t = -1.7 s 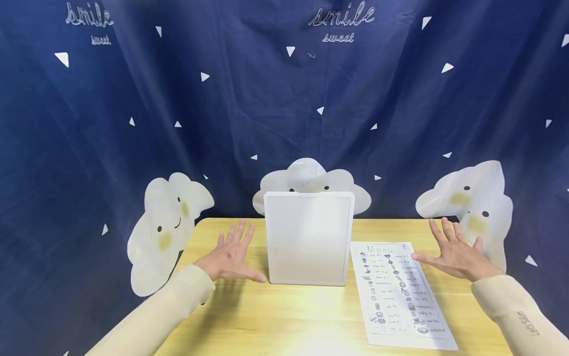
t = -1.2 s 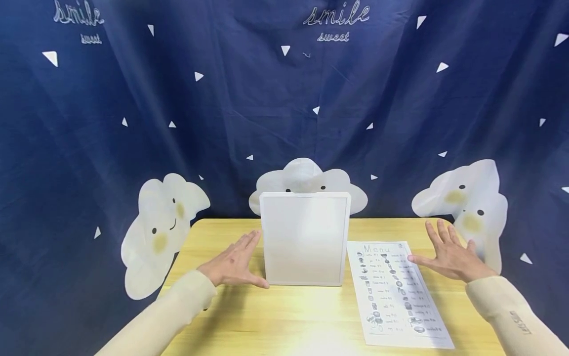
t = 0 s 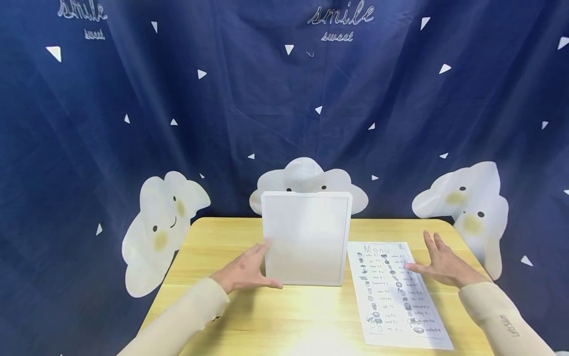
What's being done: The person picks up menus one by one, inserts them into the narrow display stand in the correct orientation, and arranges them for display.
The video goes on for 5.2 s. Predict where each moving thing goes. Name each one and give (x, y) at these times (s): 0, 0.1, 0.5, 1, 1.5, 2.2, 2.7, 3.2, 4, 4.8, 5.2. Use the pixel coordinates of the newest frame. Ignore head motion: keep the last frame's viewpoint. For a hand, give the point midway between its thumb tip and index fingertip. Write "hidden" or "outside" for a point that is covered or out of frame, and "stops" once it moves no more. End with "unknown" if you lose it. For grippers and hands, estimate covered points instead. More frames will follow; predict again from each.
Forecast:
left hand: (275, 262) (277, 263) (290, 267) (305, 270) (319, 274) (334, 283) (341, 288) (350, 291) (352, 294) (359, 298) (359, 301)
right hand: (418, 250) (418, 250) (417, 253) (416, 256) (415, 257) (415, 258) (414, 260) (415, 262) (412, 264) (412, 270) (413, 273)

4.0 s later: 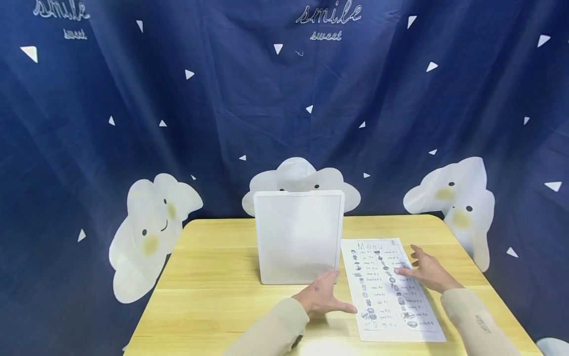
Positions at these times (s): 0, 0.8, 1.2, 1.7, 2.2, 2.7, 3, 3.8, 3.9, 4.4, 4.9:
white paper menu sheet: (388, 285) (388, 285) (388, 285) (388, 285) (387, 285) (384, 284) (382, 284) (373, 276) (372, 275) (375, 274) (381, 274)
left hand: (346, 291) (353, 296) (353, 298) (353, 298) (350, 295) (350, 295) (350, 294) (354, 295) (353, 296) (355, 287) (358, 279)
right hand: (405, 260) (405, 265) (405, 268) (412, 271) (417, 280) (414, 287) (412, 287) (403, 280) (405, 278) stops

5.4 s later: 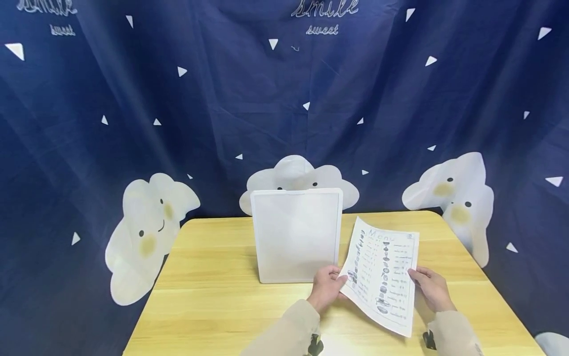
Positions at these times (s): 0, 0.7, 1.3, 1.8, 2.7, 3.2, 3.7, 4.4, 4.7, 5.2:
white paper menu sheet: (380, 274) (380, 269) (383, 262) (385, 258) (383, 249) (385, 246) (380, 240) (374, 235) (372, 232) (369, 225)
left hand: (346, 278) (340, 276) (336, 272) (334, 269) (327, 263) (325, 261) (321, 258) (316, 256) stops
right hand: (411, 271) (416, 262) (413, 261) (415, 258) unknown

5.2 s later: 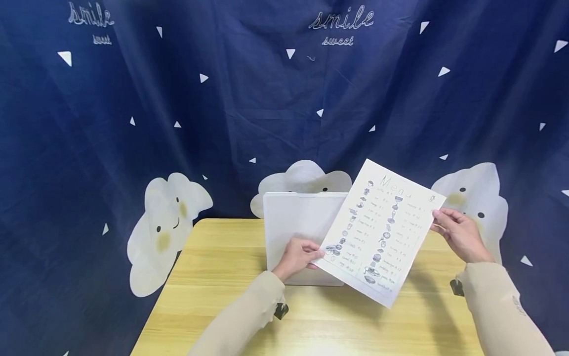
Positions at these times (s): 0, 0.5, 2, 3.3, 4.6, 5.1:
white paper menu sheet: (379, 230) (378, 226) (371, 206) (355, 194) (344, 188) (345, 182)
left hand: (322, 255) (321, 252) (309, 233) (293, 222) (284, 210) (283, 206)
right hand: (435, 214) (436, 205) (432, 186) (416, 176) (406, 162) (406, 157)

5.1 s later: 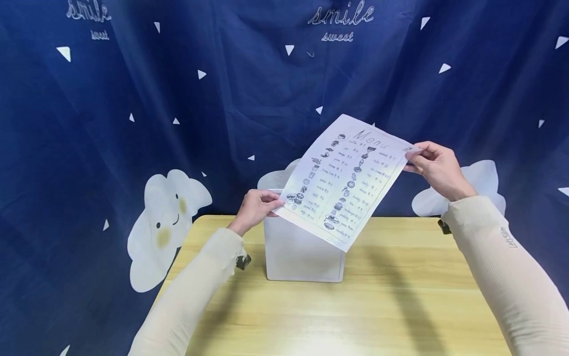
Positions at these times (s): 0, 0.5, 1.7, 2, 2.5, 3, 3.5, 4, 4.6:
white paper menu sheet: (344, 179) (343, 174) (342, 169) (341, 168) (342, 164) (339, 160) (336, 157) (334, 152) (335, 140)
left hand: (282, 203) (281, 199) (279, 193) (279, 193) (280, 190) (277, 187) (275, 183) (270, 177) (267, 166)
right hand: (405, 154) (405, 151) (404, 144) (404, 141) (405, 139) (403, 136) (401, 133) (400, 126) (404, 114)

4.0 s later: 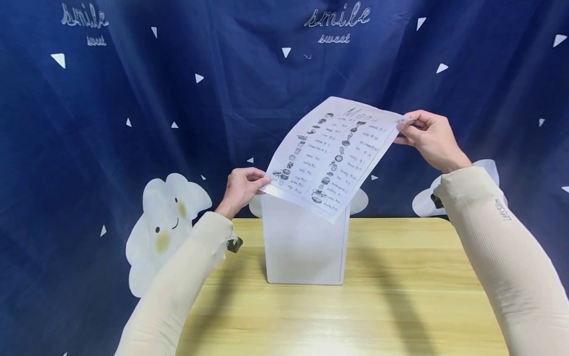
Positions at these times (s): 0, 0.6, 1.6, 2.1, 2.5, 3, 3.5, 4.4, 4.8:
white paper menu sheet: (331, 153) (332, 141) (334, 125) (333, 123) (332, 123) (332, 126) (331, 127) (327, 131) (325, 129)
left hand: (267, 179) (264, 168) (261, 155) (262, 152) (261, 152) (261, 155) (263, 160) (267, 174) (264, 173)
right hand: (397, 126) (401, 114) (407, 96) (409, 92) (408, 91) (407, 94) (404, 99) (395, 99) (392, 98)

